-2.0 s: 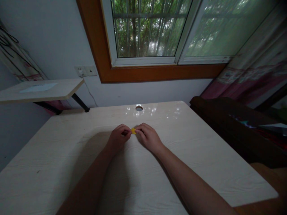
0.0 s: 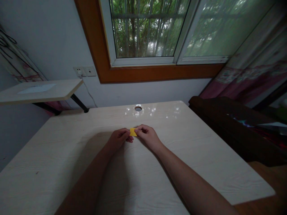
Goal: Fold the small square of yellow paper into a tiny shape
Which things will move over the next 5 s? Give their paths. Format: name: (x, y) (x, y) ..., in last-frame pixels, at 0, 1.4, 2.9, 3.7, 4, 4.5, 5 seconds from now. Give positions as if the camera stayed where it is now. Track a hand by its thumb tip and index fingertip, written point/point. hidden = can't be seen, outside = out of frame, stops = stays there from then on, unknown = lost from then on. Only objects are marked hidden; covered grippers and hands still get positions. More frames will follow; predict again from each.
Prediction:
left hand: (131, 132)/(132, 138) (132, 134)/(133, 139) (132, 135)/(133, 137) (129, 131)/(130, 130) (131, 132)/(130, 132) (131, 133)/(131, 133) (130, 133)/(129, 136)

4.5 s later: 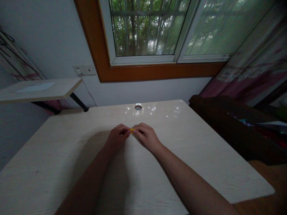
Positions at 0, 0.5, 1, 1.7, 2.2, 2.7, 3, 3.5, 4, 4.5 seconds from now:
left hand: (131, 132)/(131, 132) (129, 132)/(129, 135) (129, 131)/(128, 134) (129, 130)/(129, 131) (131, 132)/(131, 134) (130, 132)/(130, 135) (131, 132)/(131, 134) (133, 134)/(131, 139) (130, 132)/(130, 136) (131, 132)/(131, 135)

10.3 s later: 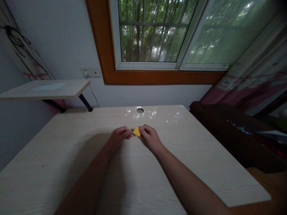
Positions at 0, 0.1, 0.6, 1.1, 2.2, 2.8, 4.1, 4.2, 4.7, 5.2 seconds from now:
right hand: (140, 129)/(140, 133) (140, 129)/(139, 133) (139, 129)/(138, 133) (139, 129)/(137, 133) (138, 131)/(136, 129) (137, 132)/(135, 131) (135, 132)/(135, 137) (136, 131)/(134, 135) (138, 130)/(136, 129) (137, 133)/(136, 131)

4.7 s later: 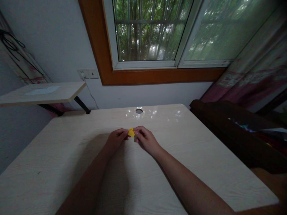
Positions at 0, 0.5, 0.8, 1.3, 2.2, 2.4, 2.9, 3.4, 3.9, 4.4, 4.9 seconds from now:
left hand: (128, 131)/(130, 135) (129, 132)/(130, 135) (129, 132)/(130, 135) (128, 132)/(130, 134) (128, 131)/(130, 133) (129, 131)/(131, 133) (129, 131)/(130, 130) (130, 136)/(130, 129) (129, 135)/(129, 127) (130, 134)/(130, 128) (129, 136)/(133, 128)

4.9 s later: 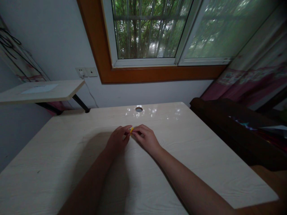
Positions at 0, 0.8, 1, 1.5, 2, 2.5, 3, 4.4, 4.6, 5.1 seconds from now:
left hand: (129, 134)/(132, 127) (130, 134)/(132, 127) (129, 134)/(129, 125) (129, 134)/(127, 124) (129, 133)/(127, 125) (129, 134)/(128, 130) (128, 132)/(127, 126) (128, 132)/(129, 127) (128, 132)/(129, 128) (129, 134)/(133, 129)

